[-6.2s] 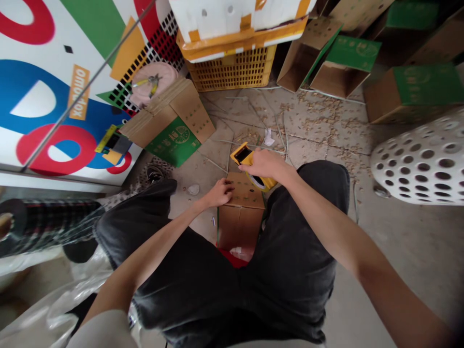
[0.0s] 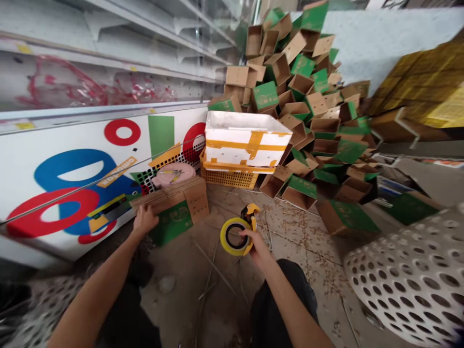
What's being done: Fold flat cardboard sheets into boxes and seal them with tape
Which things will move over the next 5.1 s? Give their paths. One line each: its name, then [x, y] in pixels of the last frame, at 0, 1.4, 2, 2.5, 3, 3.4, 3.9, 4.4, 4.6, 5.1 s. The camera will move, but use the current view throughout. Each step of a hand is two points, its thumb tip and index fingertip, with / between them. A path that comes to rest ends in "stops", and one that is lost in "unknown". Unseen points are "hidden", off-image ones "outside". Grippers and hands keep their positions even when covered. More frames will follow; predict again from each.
yellow tape dispenser: [239, 233] [237, 234] [239, 243] [236, 273] outside [232, 336] [242, 283] [217, 266] [220, 268] [243, 250]
brown and green cardboard box: [176, 213] [186, 220] [197, 221] [215, 255] [209, 281] [210, 272] [209, 271] [211, 275] stops
left hand: [154, 220]/[151, 211] [163, 230]/[167, 233] [172, 237]/[178, 234] [163, 276]/[182, 271] [183, 258]/[189, 251] [185, 253]/[183, 244] [186, 256]/[189, 252] [196, 278]/[190, 279] [206, 267]/[204, 267] [210, 259]/[216, 244]
right hand: [238, 234]/[243, 233] [240, 235]/[241, 229] [240, 243]/[242, 236] [248, 286]/[238, 271] outside outside/[232, 332] [242, 297]/[250, 284] [220, 281]/[225, 269] [225, 285]/[228, 272] [239, 245]/[253, 250]

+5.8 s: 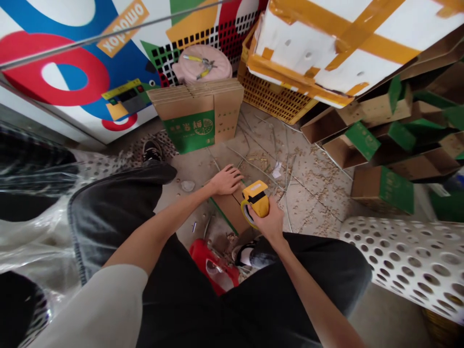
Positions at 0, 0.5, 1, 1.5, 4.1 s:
yellow tape dispenser: [255, 201] [247, 194] [249, 197] [244, 199] [230, 187]
left hand: [240, 184]/[243, 179] [241, 185]/[243, 181] [239, 169]/[239, 183] [242, 185]/[238, 187] [238, 167]/[237, 162]
right hand: [249, 205]/[263, 207] [242, 203]/[251, 197] [245, 206]/[254, 202] [242, 209]/[250, 202] [229, 198]/[238, 190]

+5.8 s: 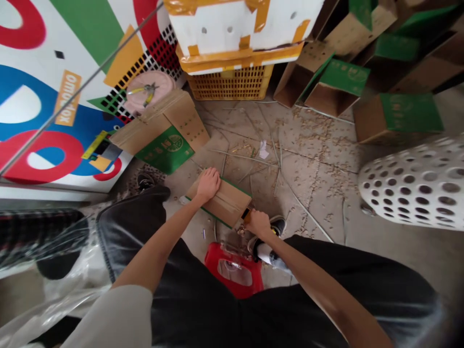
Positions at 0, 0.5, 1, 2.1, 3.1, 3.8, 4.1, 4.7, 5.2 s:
yellow tape dispenser: [246, 217] [265, 186] [261, 156] [240, 157] [238, 159] [236, 161] stops
brown and green cardboard box: [220, 199] [220, 201] [206, 186] [202, 183] stops
left hand: [220, 178]/[221, 178] [226, 190]/[230, 181] [202, 192]/[201, 172] [190, 169]/[185, 165] [190, 168]/[184, 166] [187, 168]/[184, 163] [192, 175]/[183, 161] [183, 165]/[184, 165] [189, 170]/[183, 168]
right hand: [247, 223]/[253, 216] [257, 183]/[268, 182] [253, 144]/[261, 147] [231, 152]/[245, 155] [228, 157]/[243, 157] [225, 160]/[241, 159] [224, 160]/[240, 159] stops

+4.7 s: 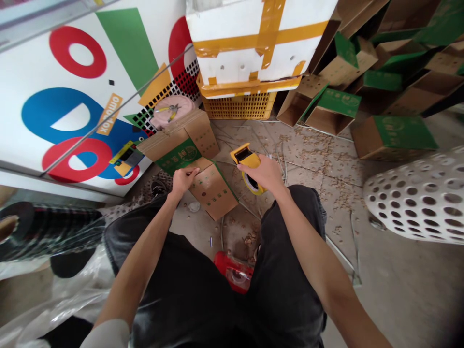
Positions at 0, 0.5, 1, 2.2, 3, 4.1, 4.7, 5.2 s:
brown and green cardboard box: [212, 189] [213, 190] [217, 195] [220, 202] [221, 205] stops
left hand: [198, 170]/[198, 170] [203, 175]/[197, 174] [218, 198]/[204, 183] [212, 194]/[205, 181] [222, 207]/[210, 180] [204, 181]/[205, 183] [218, 199]/[215, 199] [215, 203]/[212, 203]
right hand: [238, 165]/[251, 165] [238, 166]/[251, 166] [238, 167]/[251, 167] [236, 172]/[249, 169] [237, 175]/[250, 170] [236, 179]/[248, 172] [239, 179]/[251, 172] [239, 182]/[250, 173]

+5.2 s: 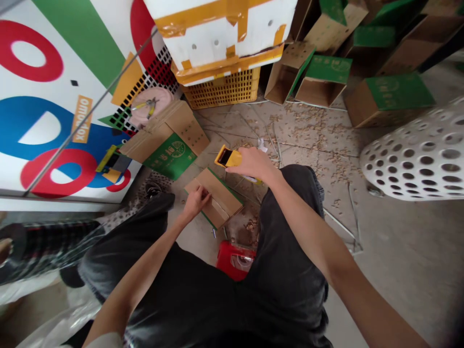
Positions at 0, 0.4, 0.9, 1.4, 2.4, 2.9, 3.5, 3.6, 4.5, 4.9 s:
yellow tape dispenser: [231, 159] [226, 164] [214, 179] [213, 178] [212, 178] [212, 179] [212, 178] [211, 178] [214, 171] [233, 150]
brown and green cardboard box: [214, 198] [213, 198] [212, 198] [211, 198] [211, 198] [211, 198] [212, 198] [211, 198] [216, 200] [226, 205]
left hand: [211, 196]/[207, 196] [214, 202]/[216, 201] [213, 214]/[217, 203] [217, 228]/[226, 217] [218, 213]/[219, 210] [215, 212]/[219, 205] [227, 228]/[233, 219] [221, 215]/[225, 205] [212, 196]/[196, 179] [214, 193]/[206, 181]
right hand: [228, 170]/[238, 159] [224, 170]/[236, 163] [211, 186]/[221, 179] [211, 185]/[222, 178] [210, 186]/[221, 177] [210, 186]/[221, 177] [210, 185]/[222, 177] [210, 185]/[222, 177] [209, 180]/[223, 173] [225, 147]/[240, 142]

